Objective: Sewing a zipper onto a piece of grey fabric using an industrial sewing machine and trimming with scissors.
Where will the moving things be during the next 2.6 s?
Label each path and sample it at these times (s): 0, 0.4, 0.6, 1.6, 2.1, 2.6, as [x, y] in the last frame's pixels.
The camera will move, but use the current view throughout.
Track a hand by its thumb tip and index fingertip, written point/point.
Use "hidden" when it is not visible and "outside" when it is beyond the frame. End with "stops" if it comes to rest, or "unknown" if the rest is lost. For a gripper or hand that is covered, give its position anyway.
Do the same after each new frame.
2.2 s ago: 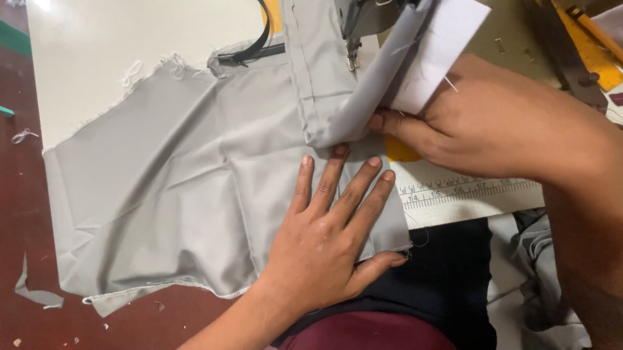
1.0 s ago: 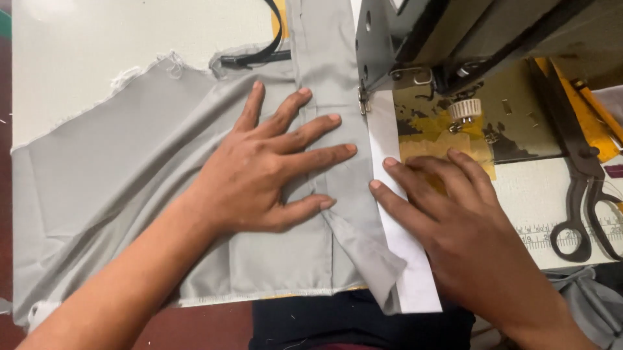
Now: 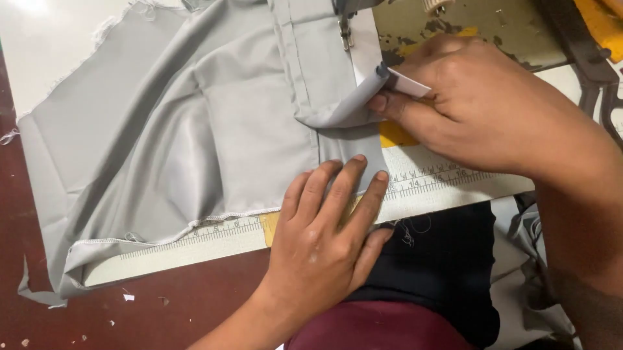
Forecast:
grey fabric piece with black zipper and white waistband strip: [214, 117] [214, 116] [211, 115] [197, 90] [208, 102] [208, 95]
left hand: [392, 224]/[383, 178] [389, 223]/[384, 179] [387, 226]/[383, 180] [331, 150]/[342, 105] [345, 145]/[341, 141] [341, 166]/[354, 139]
right hand: [375, 101]/[415, 115] [389, 153]/[383, 117] [389, 168]/[379, 135] [388, 174]/[368, 138] [386, 136]/[369, 125] [408, 165]/[375, 145]

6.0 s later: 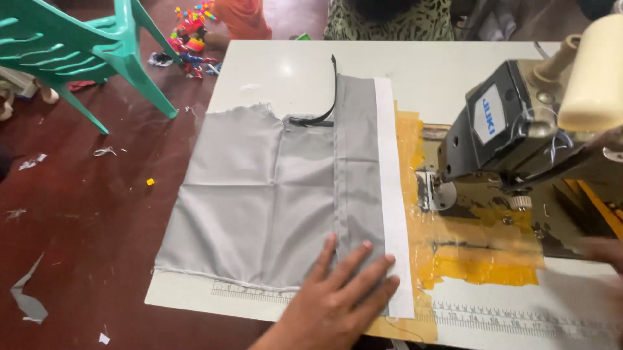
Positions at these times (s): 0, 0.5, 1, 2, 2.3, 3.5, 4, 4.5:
grey fabric piece with black zipper and white waistband strip: [287, 194] [279, 204] [279, 220] [269, 224] stops
left hand: [384, 319]/[394, 285] [364, 308]/[366, 308] [343, 324]/[353, 349] [559, 182]/[524, 148] [438, 248]/[415, 246] [387, 317]/[399, 304] [495, 265]/[473, 277] [438, 212]/[423, 217]
right hand: [534, 267]/[517, 257] [412, 273]/[439, 282] [437, 240]/[469, 259] [460, 283]/[450, 274] [483, 270]/[468, 245] [449, 202]/[438, 208] outside outside

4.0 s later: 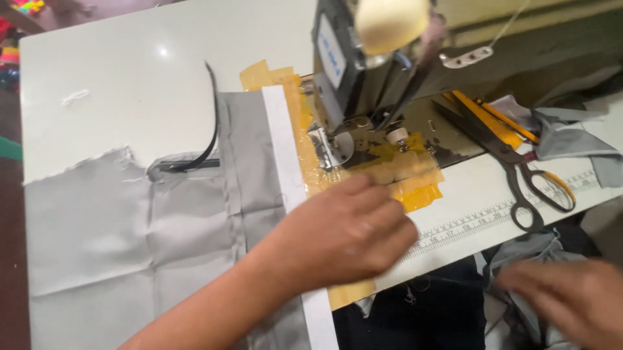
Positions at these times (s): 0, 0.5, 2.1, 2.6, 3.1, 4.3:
large black tailor's scissors: [509, 158] [509, 161] [491, 147] stops
left hand: [400, 214]/[385, 234] [341, 172]/[329, 183] [314, 149]/[316, 152] [314, 148]/[314, 151] [318, 148]/[318, 152] [253, 114]/[253, 121]
right hand: [506, 284]/[495, 271] [533, 215]/[538, 191] unknown

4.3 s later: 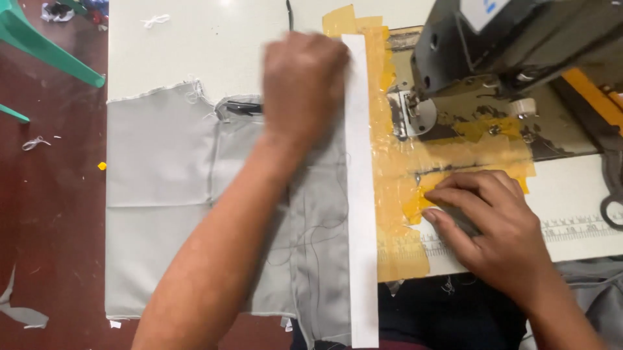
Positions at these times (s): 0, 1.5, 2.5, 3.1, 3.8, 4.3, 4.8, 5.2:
grey fabric piece with black zipper and white waistband strip: [234, 199] [305, 222] [304, 211] [298, 194] [282, 196] [286, 172] [280, 156] [296, 167]
left hand: [340, 59]/[337, 67] [427, 161]/[411, 88] [413, 138]/[413, 85] [428, 143]/[411, 122] unknown
right hand: [429, 212]/[431, 197] [430, 192]/[428, 128] [439, 204]/[431, 163] [439, 205]/[429, 164] [440, 259]/[430, 234] [448, 242]/[435, 217] [465, 279]/[444, 257] [506, 306]/[492, 281]

